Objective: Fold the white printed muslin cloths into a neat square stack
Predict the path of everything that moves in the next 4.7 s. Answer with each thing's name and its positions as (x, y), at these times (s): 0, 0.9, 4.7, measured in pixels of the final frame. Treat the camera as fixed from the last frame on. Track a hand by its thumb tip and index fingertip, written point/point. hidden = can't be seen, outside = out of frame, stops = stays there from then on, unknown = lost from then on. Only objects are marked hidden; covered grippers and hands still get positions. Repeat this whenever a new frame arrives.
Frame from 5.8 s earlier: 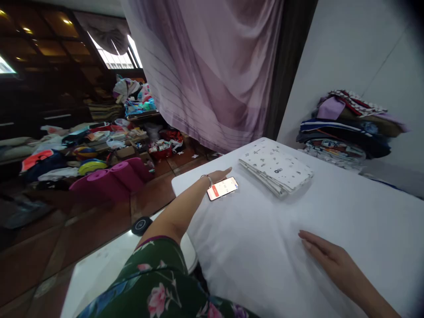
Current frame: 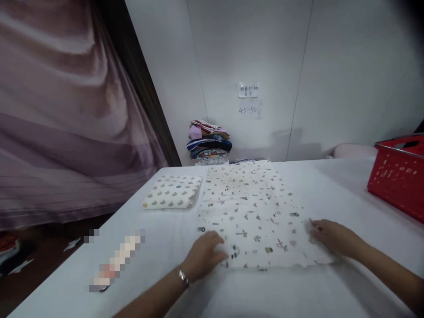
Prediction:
white muslin cloth with small plant and animal print: (252, 216) (256, 211) (263, 235)
left hand: (226, 257)/(225, 247) (211, 226)/(210, 236) (216, 154)/(221, 156)
right hand: (310, 230)/(311, 228) (303, 211)/(298, 212) unknown

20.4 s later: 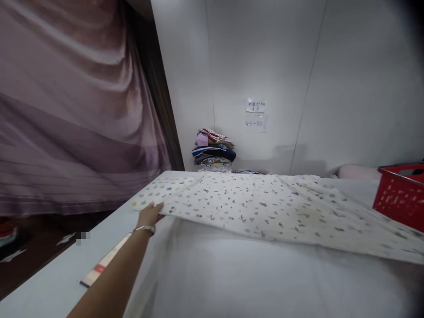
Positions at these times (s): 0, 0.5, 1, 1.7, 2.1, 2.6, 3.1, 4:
white muslin cloth with small plant and animal print: (272, 208) (273, 264) (259, 255) (246, 228) (244, 233) (254, 236) (246, 240) (244, 256)
left hand: (168, 204)/(166, 207) outside (179, 221)/(174, 223) (212, 233)/(213, 233) (191, 202)/(192, 201) (195, 196)/(194, 196) (196, 190)/(195, 192) (208, 211)/(212, 206)

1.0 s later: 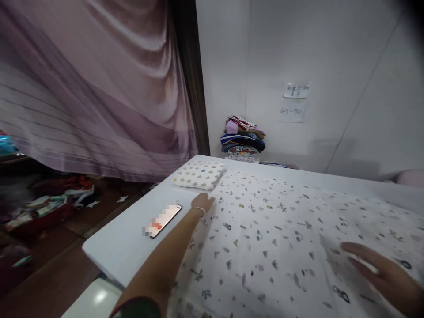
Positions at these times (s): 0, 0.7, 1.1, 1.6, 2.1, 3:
white muslin cloth with small plant and animal print: (291, 243) (279, 215) (276, 220) (286, 225) (280, 227) (290, 240)
left hand: (214, 198)/(209, 200) (244, 214)/(244, 214) (223, 183)/(223, 183) (225, 179)/(224, 179) (230, 173)/(229, 175) (250, 192)/(253, 188)
right hand: (334, 256)/(325, 248) (249, 182)/(253, 182) (251, 186)/(249, 181) (245, 191)/(243, 189) (263, 191)/(256, 186) (264, 188)/(260, 192)

